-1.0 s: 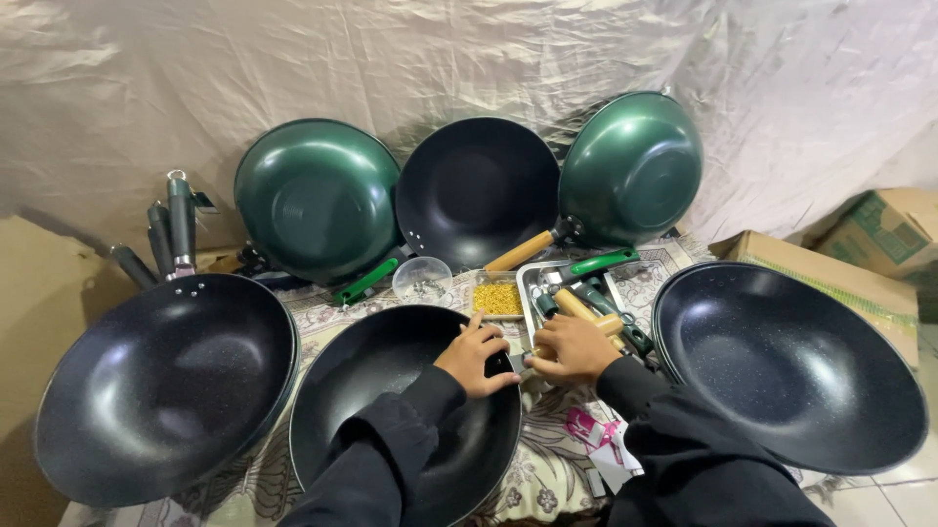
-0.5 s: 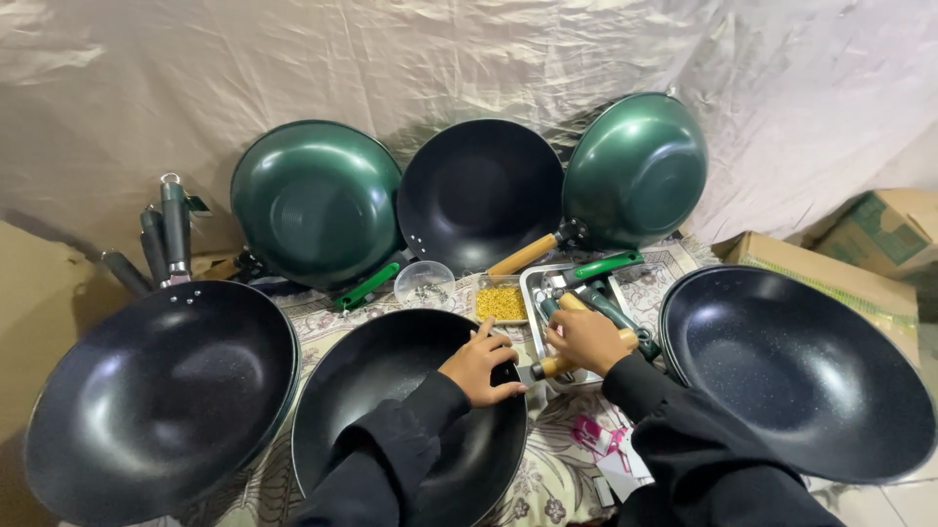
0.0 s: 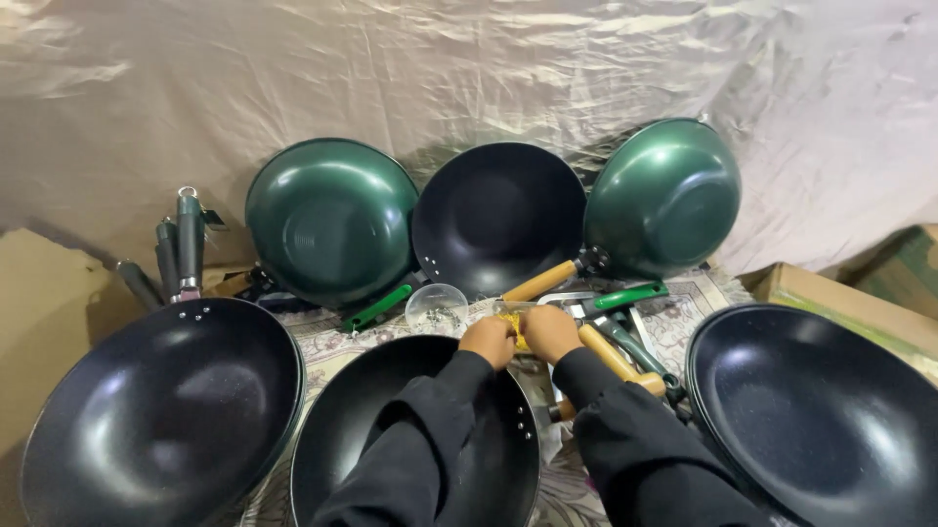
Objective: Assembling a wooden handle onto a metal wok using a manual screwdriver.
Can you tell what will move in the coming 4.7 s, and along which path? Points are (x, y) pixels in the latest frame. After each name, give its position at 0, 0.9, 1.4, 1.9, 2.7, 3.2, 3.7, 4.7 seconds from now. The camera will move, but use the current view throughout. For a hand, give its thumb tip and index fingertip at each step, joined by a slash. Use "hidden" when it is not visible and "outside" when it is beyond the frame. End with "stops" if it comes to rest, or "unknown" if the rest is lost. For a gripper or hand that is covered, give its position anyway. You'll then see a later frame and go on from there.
small gold screw: hidden hidden (524, 305) (521, 304) (560, 318) (580, 354) (583, 347) (587, 342)
left hand: (512, 341)/(509, 338) (511, 319)/(510, 322) (512, 310)/(512, 308) (514, 307)/(515, 303) (516, 326)/(515, 320) (520, 365)/(517, 351) (514, 365)/(511, 346) (513, 362)/(509, 346)
right hand: (527, 326)/(530, 330) (530, 328)/(531, 329) (532, 313)/(533, 311) (528, 316)/(530, 309) (565, 328)/(565, 320) (582, 363)/(586, 356) (581, 360)/(584, 348) (589, 346)/(588, 338)

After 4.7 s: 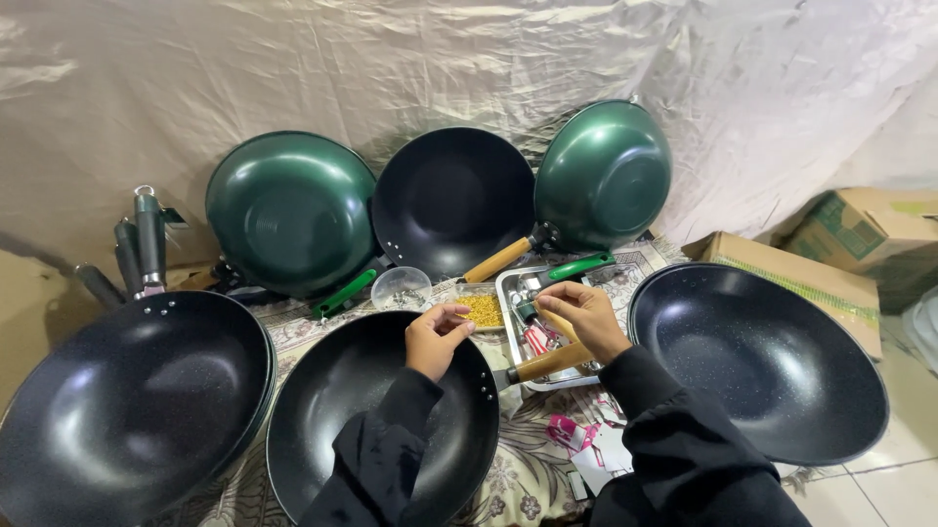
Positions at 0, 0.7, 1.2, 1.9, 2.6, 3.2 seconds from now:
small gold screw: (536, 299) (543, 295) (519, 315) (551, 296) hidden hidden
left hand: (474, 326)/(469, 312) (478, 322)/(475, 309) (517, 328)/(518, 315) (549, 310)/(548, 295) (544, 334)/(539, 328) (544, 328)/(542, 324)
right hand: (538, 302)/(537, 296) (543, 297)/(542, 303) (522, 325)/(512, 315) (560, 304)/(556, 299) (564, 299)/(561, 295) (569, 298)/(566, 291)

